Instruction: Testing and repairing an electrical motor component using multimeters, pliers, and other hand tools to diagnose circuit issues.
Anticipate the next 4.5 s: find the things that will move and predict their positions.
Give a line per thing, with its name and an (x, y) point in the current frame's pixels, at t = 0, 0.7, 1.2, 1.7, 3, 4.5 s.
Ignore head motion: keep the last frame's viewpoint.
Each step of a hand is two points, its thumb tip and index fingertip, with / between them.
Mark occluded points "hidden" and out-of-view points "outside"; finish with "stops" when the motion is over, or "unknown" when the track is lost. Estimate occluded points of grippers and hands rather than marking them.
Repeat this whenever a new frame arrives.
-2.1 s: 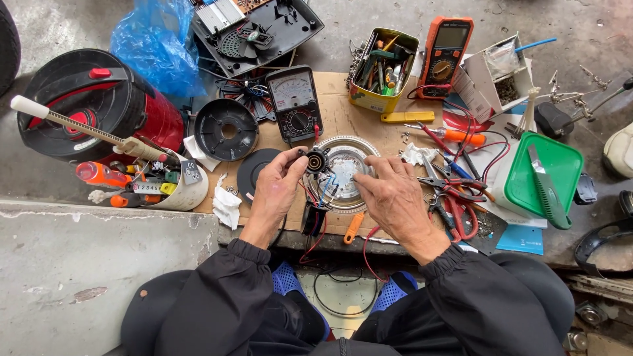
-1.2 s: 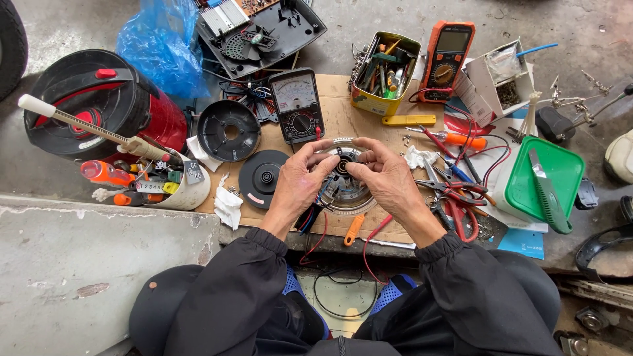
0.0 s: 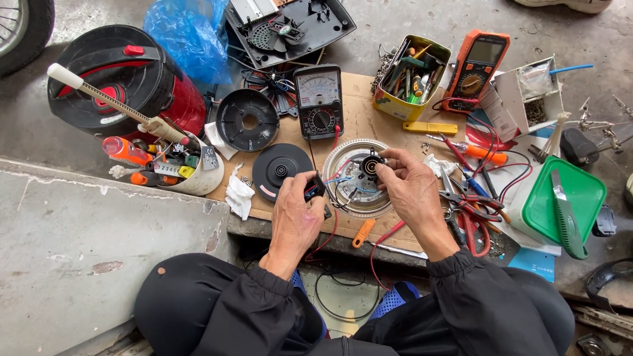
round black kettle connector with brass rings: (371, 166) (370, 172) (372, 181) stops
black plastic kettle handle with wires: (315, 192) (317, 192) (330, 201) (327, 193) (321, 196) (321, 197)
left hand: (312, 203)/(317, 178) (322, 204)/(322, 184) (350, 202)/(329, 195) (340, 192)/(333, 179) (331, 192)/(330, 184) (332, 192)/(329, 185)
right hand: (379, 169)/(379, 155) (378, 173)/(380, 159) (378, 173)/(375, 164) (373, 172)/(373, 162) (374, 170)/(370, 167) (371, 170)/(369, 166)

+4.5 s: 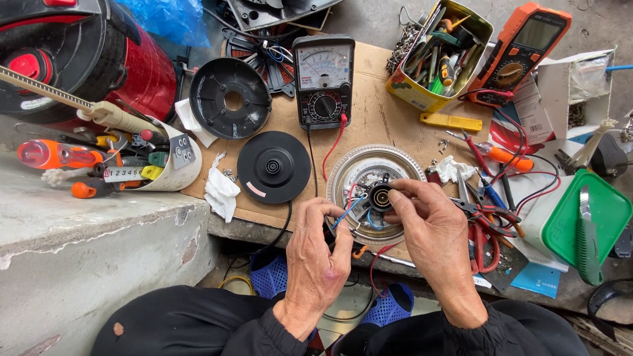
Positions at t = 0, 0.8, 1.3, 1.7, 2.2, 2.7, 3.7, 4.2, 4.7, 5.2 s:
black plastic kettle handle with wires: (328, 233) (329, 236) (333, 235) hidden hidden hidden (310, 234) (308, 232) (311, 264) (312, 261)
left hand: (342, 224)/(338, 214) (343, 226)/(338, 217) (349, 228)/(340, 211) (382, 223)/(357, 189) (390, 215)/(378, 188) (387, 213)/(376, 186) (300, 253)/(281, 217) (298, 240)/(286, 215) (307, 257)/(294, 238) (308, 264)/(295, 245)
right hand: (392, 195)/(387, 186) (392, 193)/(387, 185) (387, 191)/(384, 183) (387, 190)/(385, 181) (426, 197)/(417, 189) (426, 205)/(421, 198) (355, 286)/(355, 269) (343, 286)/(343, 271) (335, 290)/(328, 289) (330, 279)/(321, 281)

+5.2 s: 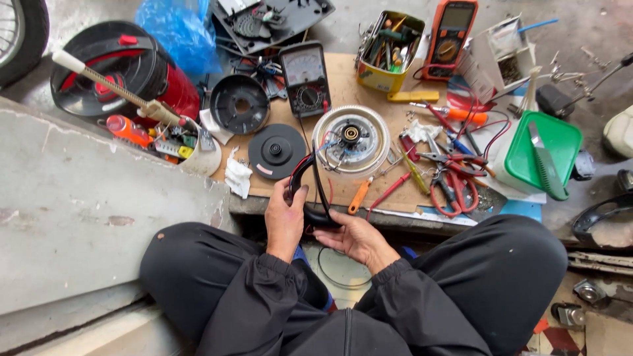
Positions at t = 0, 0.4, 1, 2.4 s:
black plastic kettle handle with wires: (311, 193) (311, 190) (312, 190) (296, 162)
left hand: (305, 185)/(296, 179) (306, 186)/(296, 181) (313, 184)/(295, 188) (297, 157)/(292, 139)
right hand: (328, 209)/(323, 217) (329, 207)/(328, 216) (332, 207)/(326, 227) (417, 144)/(407, 159)

